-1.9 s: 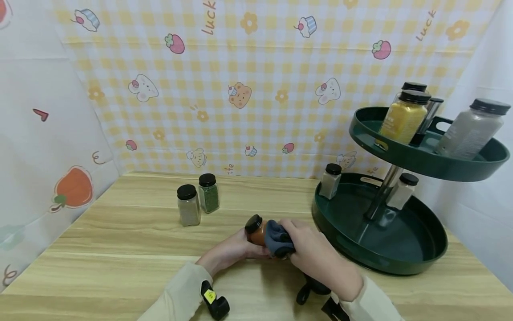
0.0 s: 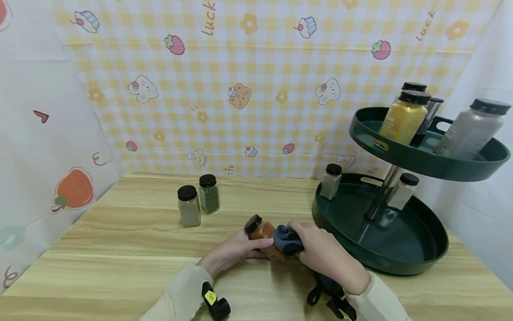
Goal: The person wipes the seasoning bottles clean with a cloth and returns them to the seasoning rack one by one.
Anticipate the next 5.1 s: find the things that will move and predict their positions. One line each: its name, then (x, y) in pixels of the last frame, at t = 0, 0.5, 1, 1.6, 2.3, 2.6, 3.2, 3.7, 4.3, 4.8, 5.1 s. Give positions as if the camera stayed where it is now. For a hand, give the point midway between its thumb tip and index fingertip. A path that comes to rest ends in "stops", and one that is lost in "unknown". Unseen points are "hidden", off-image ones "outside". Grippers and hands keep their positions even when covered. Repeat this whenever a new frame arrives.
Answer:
orange spice bottle with black cap: (265, 235) (261, 236) (258, 232) (265, 237) (264, 236) (265, 236) (262, 233) (260, 233) (264, 236) (254, 230) (264, 236)
dark gray and green cloth: (289, 241) (289, 238) (278, 239) (292, 242) (285, 240) (288, 241) (282, 240) (279, 241) (288, 242) (274, 242) (288, 240)
right hand: (292, 244) (292, 238) (279, 237) (296, 245) (290, 241) (292, 242) (284, 240) (282, 240) (293, 245) (275, 241) (290, 242)

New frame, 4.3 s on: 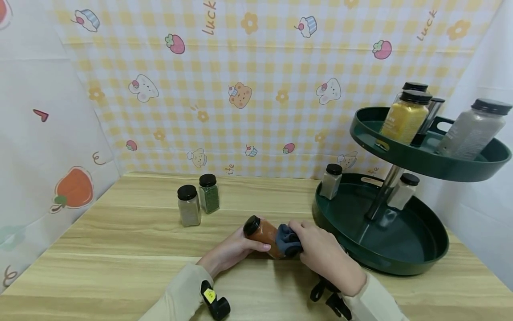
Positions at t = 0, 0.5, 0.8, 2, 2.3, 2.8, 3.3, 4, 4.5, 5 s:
orange spice bottle with black cap: (265, 235) (255, 230) (265, 235) (264, 235) (254, 230) (265, 236) (259, 232) (261, 232) (265, 235) (255, 230)
dark gray and green cloth: (289, 242) (274, 242) (288, 240) (285, 241) (274, 242) (290, 241) (278, 241) (281, 240) (291, 242) (276, 241)
right hand: (293, 245) (275, 241) (290, 242) (288, 243) (278, 241) (295, 245) (281, 241) (284, 241) (295, 246) (277, 239)

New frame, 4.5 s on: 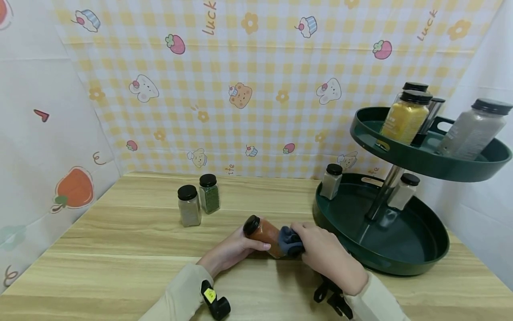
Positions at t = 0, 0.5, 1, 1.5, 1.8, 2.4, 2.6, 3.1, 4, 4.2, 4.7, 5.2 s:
orange spice bottle with black cap: (265, 235) (256, 231) (265, 237) (265, 235) (266, 239) (258, 219) (258, 219) (256, 217) stops
dark gray and green cloth: (291, 242) (276, 241) (292, 243) (289, 241) (287, 240) (302, 240) (297, 244) (295, 245) (294, 248) (289, 248) (291, 240) (290, 231)
left hand: (267, 235) (267, 239) (267, 239) (263, 231) (266, 239) (252, 218) (252, 217) (249, 215) stops
right hand: (295, 246) (277, 239) (296, 247) (292, 242) (292, 241) (295, 221) (291, 221) (290, 222) (287, 224) (284, 226) (287, 220) (285, 210)

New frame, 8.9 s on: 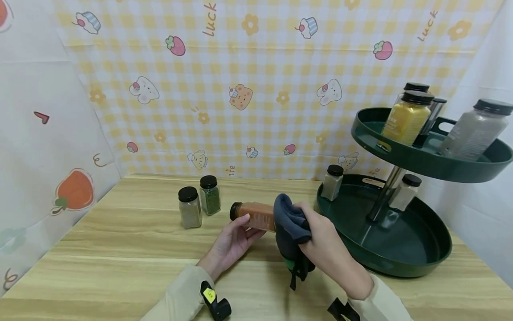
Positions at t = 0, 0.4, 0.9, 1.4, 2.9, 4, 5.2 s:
orange spice bottle with black cap: (254, 216) (253, 215) (254, 216) (252, 216) (255, 216) (250, 212) (244, 219)
dark gray and green cloth: (292, 234) (290, 238) (291, 232) (291, 242) (290, 236) (285, 245) (291, 270)
left hand: (249, 214) (247, 213) (248, 213) (247, 213) (250, 213) (244, 209) (239, 208)
right hand: (291, 220) (285, 224) (286, 217) (286, 227) (289, 219) (283, 224) (276, 250)

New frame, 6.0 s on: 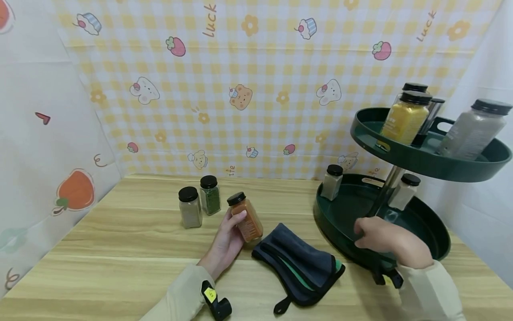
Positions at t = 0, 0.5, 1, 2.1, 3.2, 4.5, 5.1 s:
orange spice bottle with black cap: (245, 218) (247, 216) (268, 203) (344, 204) (362, 211) stops
left hand: (241, 207) (240, 205) (263, 195) (346, 201) (349, 221) (239, 189) (216, 175)
right hand: (354, 241) (362, 250) (338, 236) (362, 252) (358, 250) (362, 242) (285, 250)

